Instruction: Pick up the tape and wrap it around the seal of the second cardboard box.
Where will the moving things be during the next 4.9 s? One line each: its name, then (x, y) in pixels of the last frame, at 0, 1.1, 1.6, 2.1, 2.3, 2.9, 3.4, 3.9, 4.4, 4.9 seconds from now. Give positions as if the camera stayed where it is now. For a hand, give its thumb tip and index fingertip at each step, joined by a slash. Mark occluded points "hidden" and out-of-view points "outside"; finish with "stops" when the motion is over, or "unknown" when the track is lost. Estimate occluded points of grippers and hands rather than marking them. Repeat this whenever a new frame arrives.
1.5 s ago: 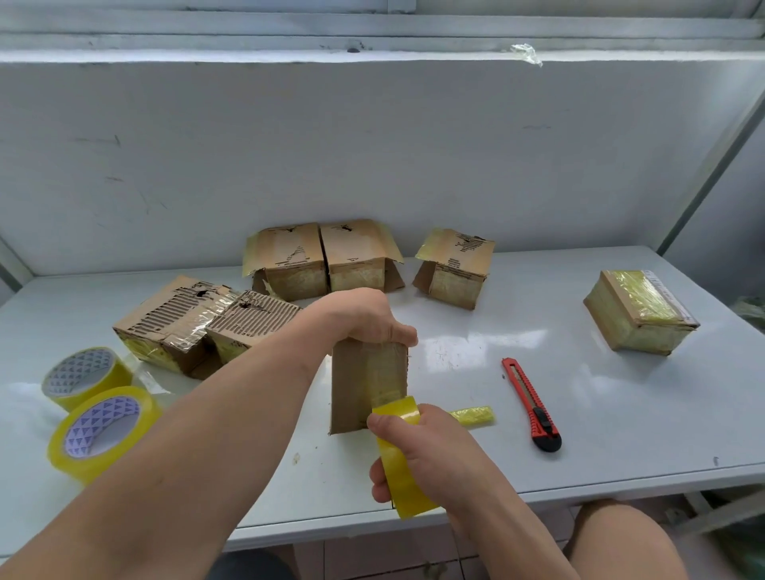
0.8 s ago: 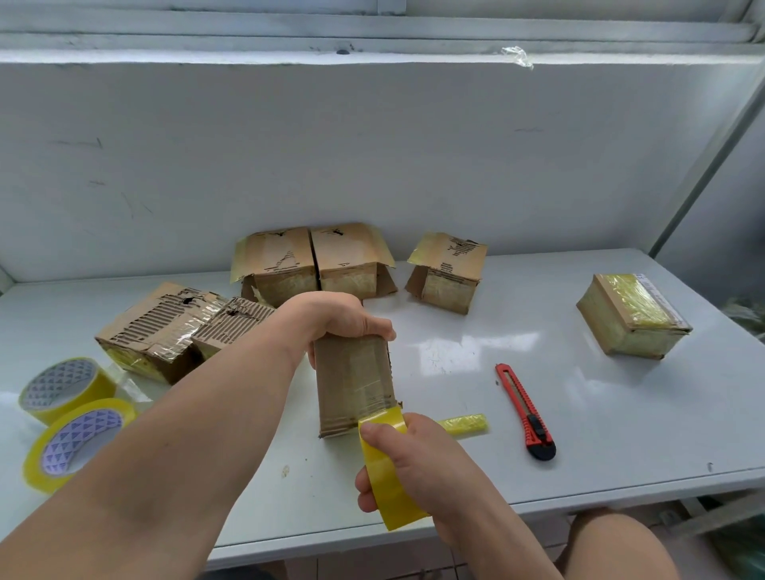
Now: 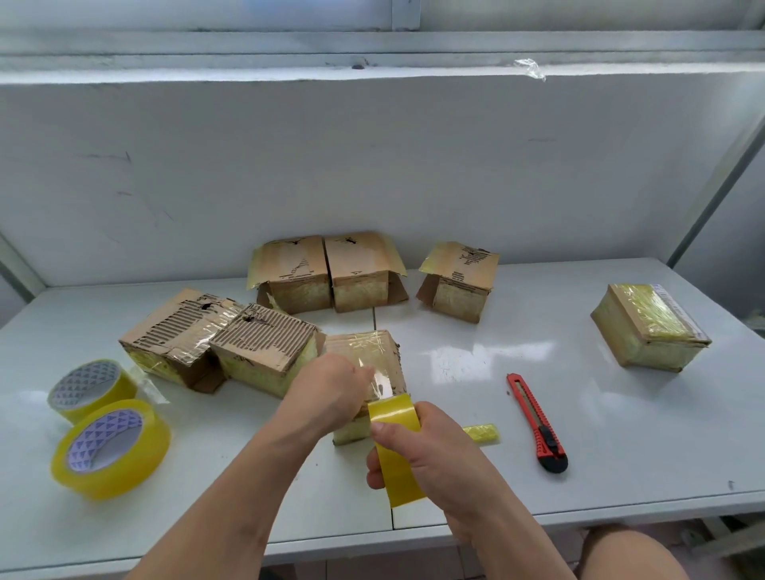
small taped cardboard box: (366, 373) (373, 383) (373, 383) (373, 383) (373, 383) (378, 391) (380, 394) (383, 381) stops
yellow tape roll: (399, 450) (408, 477) (405, 496) (403, 507) (408, 517) (400, 518) (403, 520) (407, 481) (396, 494) (401, 487)
left hand: (369, 362)/(353, 398) (391, 376)/(390, 390) (386, 376)/(385, 390) (386, 377)/(386, 390) (382, 363)/(375, 403) (367, 411)/(372, 358) (371, 402)/(387, 353) (382, 371)/(391, 348) (357, 395)/(363, 352) (397, 421)/(408, 438)
right hand: (370, 423)/(378, 419) (376, 433)/(389, 444) (368, 445)/(382, 464) (379, 446)/(390, 463) (383, 457)/(390, 474) (380, 451)/(385, 468) (383, 455)/(388, 478) (391, 422)/(393, 441) (385, 448)/(384, 459) (424, 421)/(403, 479)

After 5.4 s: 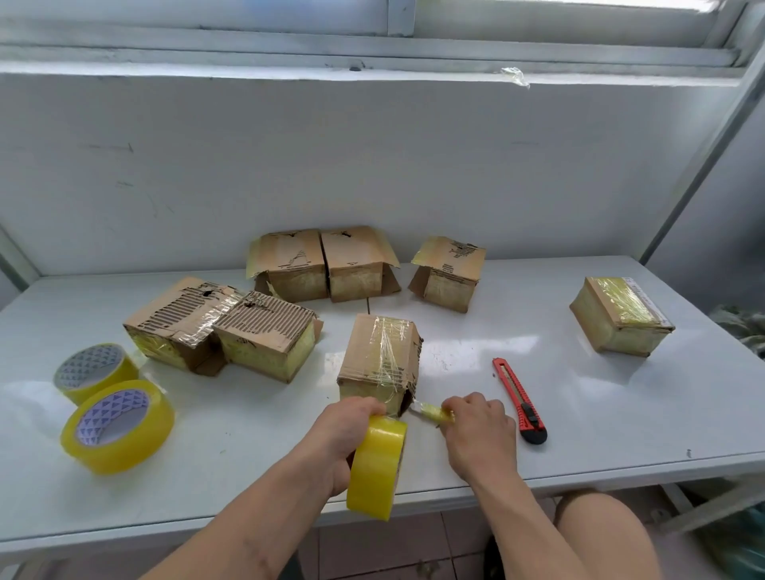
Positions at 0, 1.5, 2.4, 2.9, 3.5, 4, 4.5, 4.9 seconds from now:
yellow tape roll: (377, 466) (372, 462) (350, 455) (351, 443) (361, 428) (351, 422) stops
yellow utility knife: (438, 416) (470, 404) stops
left hand: (389, 411)/(386, 416) (381, 401)/(383, 406) (368, 389)/(371, 398) (380, 376)/(382, 380) (358, 343)/(365, 348) (365, 330)/(369, 335) (347, 315)/(354, 321) (324, 318)/(334, 320)
right hand: (449, 413)/(444, 401) (403, 373)/(398, 359) (366, 435)/(359, 405) (373, 412)/(376, 424) (396, 398)/(394, 397) (345, 403)/(342, 406) (348, 401)/(347, 410) (336, 404)/(354, 383)

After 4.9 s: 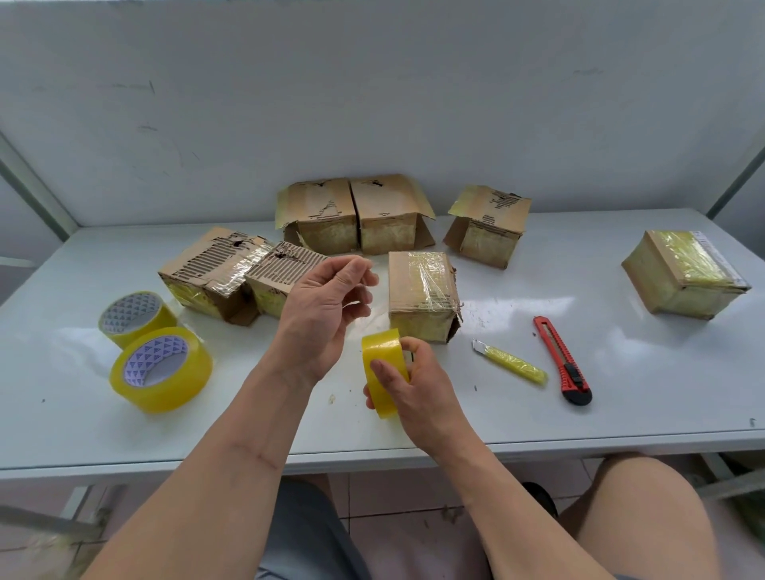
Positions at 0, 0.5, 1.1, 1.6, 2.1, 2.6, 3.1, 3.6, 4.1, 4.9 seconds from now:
yellow tape roll: (385, 373) (391, 377) (397, 377) (395, 377) (378, 380) (380, 388) (378, 389) (369, 390) (335, 379) (230, 389)
left hand: (360, 266)/(371, 268) (359, 265)/(372, 261) (370, 309)/(370, 287) (378, 309)/(381, 301) (371, 298)/(381, 303) (366, 296)/(374, 297) (342, 280)/(354, 278) (329, 321)/(330, 312) (302, 327)/(316, 353) (316, 320)/(298, 314)
right hand: (372, 356)/(389, 336) (382, 362)/(390, 340) (389, 360)/(393, 350) (382, 366)/(402, 321) (356, 360)/(373, 327) (347, 379)/(381, 324) (348, 380)/(372, 333) (341, 382)/(371, 326) (298, 383)/(324, 318) (421, 290)/(412, 290)

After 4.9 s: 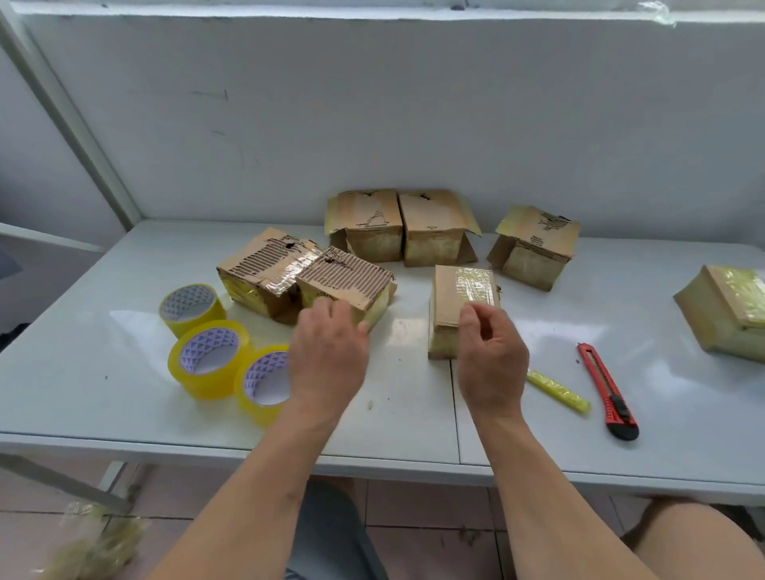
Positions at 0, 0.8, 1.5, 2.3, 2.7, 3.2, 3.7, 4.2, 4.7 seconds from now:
small taped cardboard box: (461, 311) (456, 347) (441, 347) (422, 361) (413, 360) stops
yellow tape roll: (210, 359) (210, 359) (210, 359) (210, 359) (210, 359) (206, 356) (270, 302) (400, 309) (441, 323)
left hand: (362, 326)/(345, 319) (429, 295)/(440, 329) (426, 280)/(422, 297) (428, 291)/(417, 314) (373, 270)/(373, 288) (239, 342)/(235, 367) (265, 280)/(272, 306) (390, 260)/(395, 246) (436, 248)/(439, 256)
right hand: (471, 307)/(462, 307) (502, 299)/(483, 318) (450, 330)/(445, 324) (427, 347)/(429, 333) (409, 333)/(437, 311) (336, 343)/(350, 322) (326, 328)/(339, 304) (394, 307)/(385, 312) (427, 296)/(421, 301)

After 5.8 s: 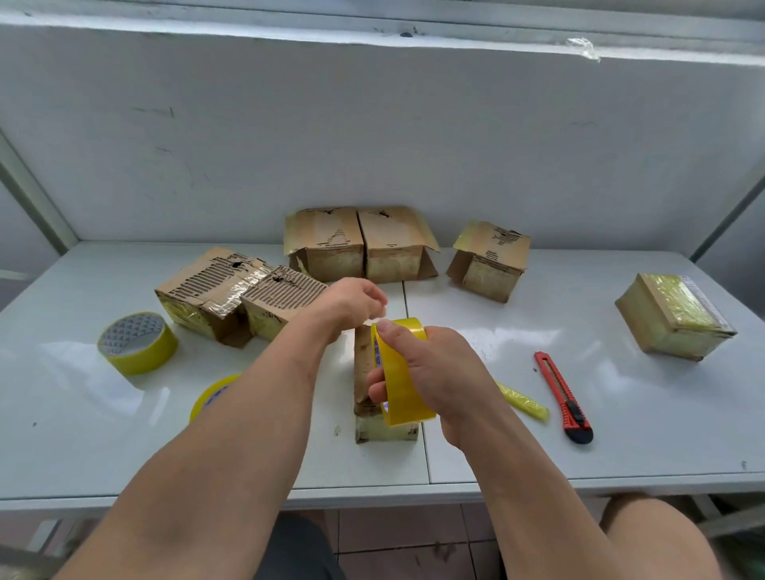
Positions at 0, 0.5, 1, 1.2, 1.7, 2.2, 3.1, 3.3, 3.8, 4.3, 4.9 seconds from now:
small taped cardboard box: (380, 385) (379, 391) (379, 399) (380, 401) (388, 410) (395, 408) (405, 409) (411, 402) (407, 382) (406, 377) (407, 363)
yellow tape roll: (403, 371) (407, 394) (403, 437) (403, 462) (396, 492) (394, 494) (417, 505) (424, 493) (422, 485) (415, 446) (414, 443)
left hand: (384, 315)/(386, 313) (402, 322)/(393, 334) (431, 335)/(396, 348) (436, 336)/(402, 338) (435, 334)/(396, 319) (441, 417)/(395, 328) (439, 377)/(407, 364) (446, 371)/(406, 364) (441, 356)/(409, 364) (434, 309)/(398, 312) (454, 364)/(402, 313)
right hand: (379, 319)/(384, 349) (389, 350)/(390, 367) (387, 375)/(389, 392) (388, 388)/(385, 413) (386, 437)/(385, 453) (378, 451)/(376, 452) (402, 445)/(396, 460) (407, 438)/(403, 453) (402, 426)/(403, 451) (396, 403)/(395, 417) (399, 412)/(395, 418)

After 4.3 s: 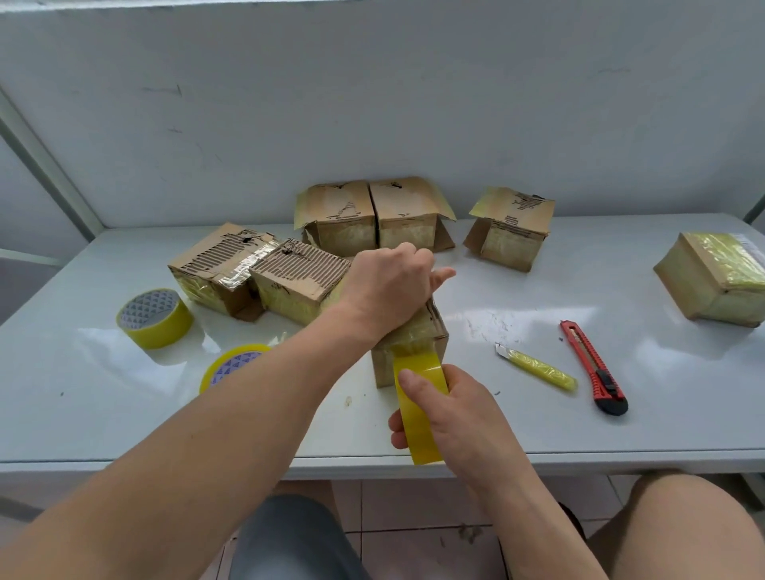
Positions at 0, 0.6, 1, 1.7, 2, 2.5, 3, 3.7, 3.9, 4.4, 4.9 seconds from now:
yellow tape roll: (422, 407) (421, 405) (425, 425) (437, 430) (438, 424) (437, 426) (435, 431) (442, 445) (440, 452) (425, 412) (424, 414)
left hand: (446, 272)/(407, 276) (467, 328)/(412, 278) (445, 303)/(408, 293) (446, 280)/(406, 291) (459, 277)/(404, 309) (457, 302)/(412, 286) (475, 358)/(412, 297) (461, 320)/(420, 325) (455, 319)/(417, 327) (447, 283)/(398, 262) (470, 326)/(411, 289)
right hand: (402, 364)/(403, 379) (405, 374)/(403, 382) (412, 390)/(409, 400) (417, 383)/(417, 405) (419, 375)/(418, 399) (415, 376)/(414, 400) (417, 396)/(416, 405) (422, 392)/(424, 417) (417, 397)/(421, 422) (406, 376)/(408, 387) (400, 384)/(402, 388)

